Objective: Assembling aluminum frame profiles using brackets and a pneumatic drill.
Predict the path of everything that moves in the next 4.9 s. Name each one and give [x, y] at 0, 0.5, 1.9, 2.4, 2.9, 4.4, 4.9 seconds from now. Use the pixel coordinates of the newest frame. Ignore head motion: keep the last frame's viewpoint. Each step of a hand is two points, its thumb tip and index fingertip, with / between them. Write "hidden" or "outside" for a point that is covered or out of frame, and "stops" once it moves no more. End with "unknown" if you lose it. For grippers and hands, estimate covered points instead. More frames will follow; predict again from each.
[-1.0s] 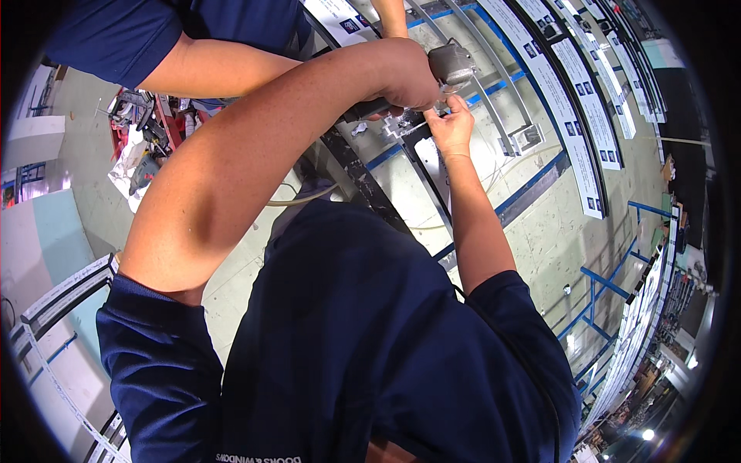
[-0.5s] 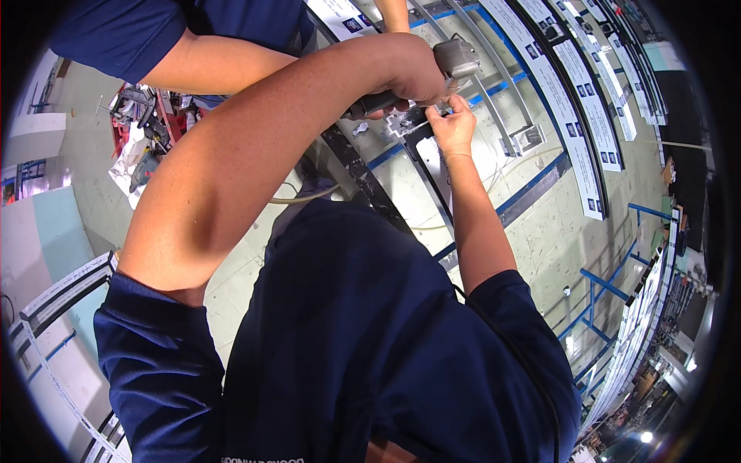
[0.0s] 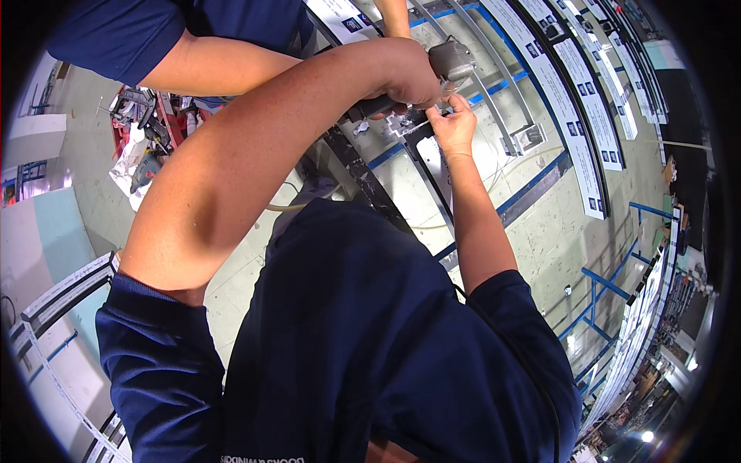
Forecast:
grey pneumatic drill: [448, 64] [447, 71] [440, 72] [438, 83] [445, 90] [447, 90] [451, 99]
left hand: [419, 106]/[416, 104] [415, 111]/[412, 108] [412, 111]/[412, 100] [412, 117]/[417, 100] [417, 116]/[419, 100] [413, 120]/[408, 94] [423, 113]/[410, 106]

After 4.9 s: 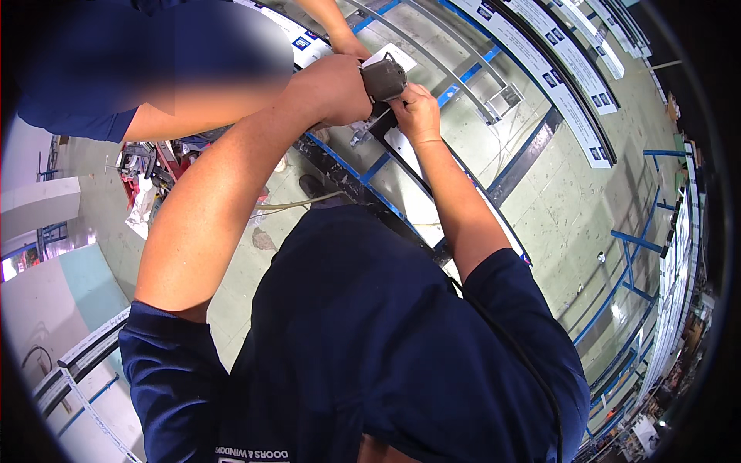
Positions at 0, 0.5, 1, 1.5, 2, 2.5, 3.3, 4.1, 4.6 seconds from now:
grey pneumatic drill: [383, 80] [383, 90] [380, 91] [377, 83] [376, 92] [374, 72] [226, 79] [176, 157] [156, 209]
small metal screws: hidden hidden hidden hidden hidden hidden [342, 81] [256, 104] [209, 119]
left hand: [357, 101]/[349, 99] [360, 117]/[352, 98] [366, 126]/[351, 92] [371, 121]/[357, 84] [377, 127]/[361, 94] [387, 99]/[362, 83] [245, 93]/[229, 82] [189, 165]/[173, 157] [165, 212]/[147, 193]
right hand: [389, 98]/[391, 90] [391, 100]/[392, 88] [390, 98]/[391, 88] [390, 98]/[391, 89] [392, 98]/[393, 90] [390, 96]/[394, 90] [352, 69]/[341, 72] [254, 106]/[257, 99] [210, 127]/[218, 115]

